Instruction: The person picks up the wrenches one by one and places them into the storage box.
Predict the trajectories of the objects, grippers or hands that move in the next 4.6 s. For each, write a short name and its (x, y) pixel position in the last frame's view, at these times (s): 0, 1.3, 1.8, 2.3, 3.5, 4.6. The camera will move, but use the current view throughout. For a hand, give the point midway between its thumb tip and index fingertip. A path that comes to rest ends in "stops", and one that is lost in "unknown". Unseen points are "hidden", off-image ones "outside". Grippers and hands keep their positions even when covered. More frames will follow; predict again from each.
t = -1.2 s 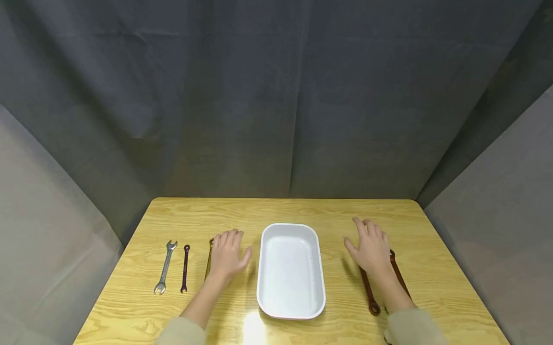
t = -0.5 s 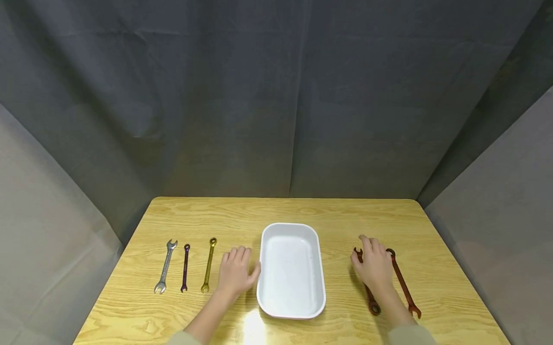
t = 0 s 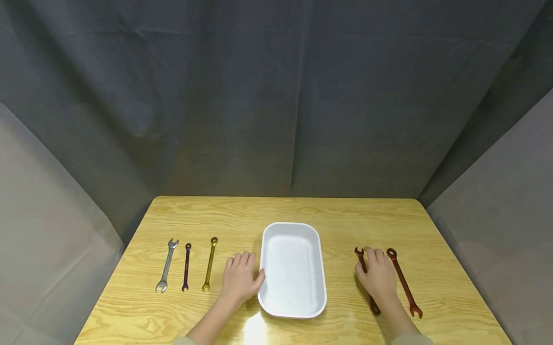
right hand: (366, 254) (368, 264) stops

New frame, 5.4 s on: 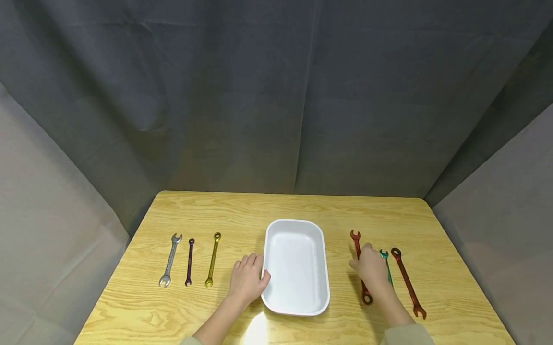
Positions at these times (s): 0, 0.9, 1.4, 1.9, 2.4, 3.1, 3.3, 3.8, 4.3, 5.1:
red ratcheting combination wrench: (361, 267) (348, 263) (338, 262) (328, 261) (317, 261) (305, 265) (302, 266) (294, 267) (288, 269) (280, 268)
right hand: (364, 253) (350, 253) (340, 252) (331, 251) (321, 251) (309, 256) (306, 256) (300, 258) (294, 258) (286, 258)

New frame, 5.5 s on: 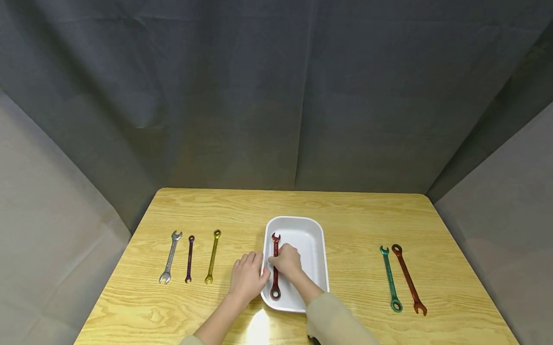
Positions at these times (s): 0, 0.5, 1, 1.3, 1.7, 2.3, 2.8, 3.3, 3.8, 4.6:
right hand: (282, 256) (282, 257) (284, 258) (285, 257) (285, 256) (285, 249) (288, 245) (298, 244) (312, 242) (335, 244)

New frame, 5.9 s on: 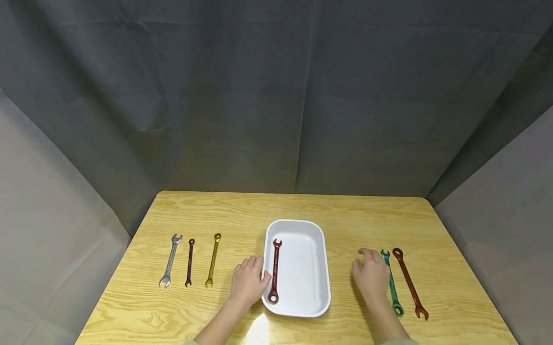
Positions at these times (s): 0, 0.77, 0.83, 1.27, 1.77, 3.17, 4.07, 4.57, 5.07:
right hand: (364, 254) (379, 258) (380, 258) (385, 261) (392, 266) (394, 269) (391, 276) (390, 275) (385, 270)

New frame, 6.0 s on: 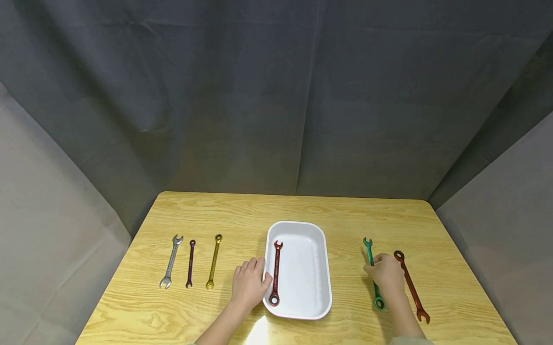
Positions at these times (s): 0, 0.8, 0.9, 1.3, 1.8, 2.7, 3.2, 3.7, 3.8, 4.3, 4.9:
green ratcheting combination wrench: (373, 273) (363, 268) (361, 267) (355, 264) (343, 263) (326, 262) (317, 264) (308, 267) (307, 269) (301, 274) (296, 277)
right hand: (374, 264) (364, 258) (363, 257) (357, 254) (346, 253) (331, 253) (322, 255) (313, 259) (311, 260) (306, 265) (300, 267)

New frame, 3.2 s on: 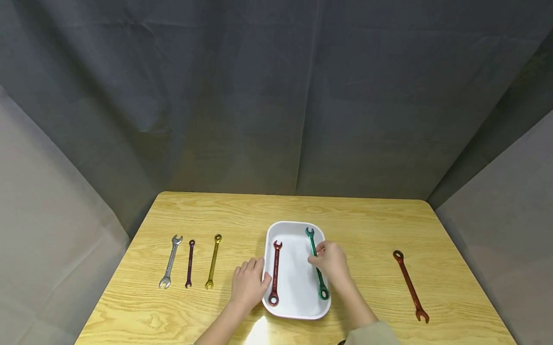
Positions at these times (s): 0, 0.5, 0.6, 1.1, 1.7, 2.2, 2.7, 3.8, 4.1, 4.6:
green ratcheting combination wrench: (316, 264) (308, 267) (306, 269) (301, 274) (295, 277) (291, 278) (287, 280) (284, 281) stops
right hand: (321, 254) (312, 259) (311, 260) (306, 265) (299, 267) (296, 269) (293, 270) stops

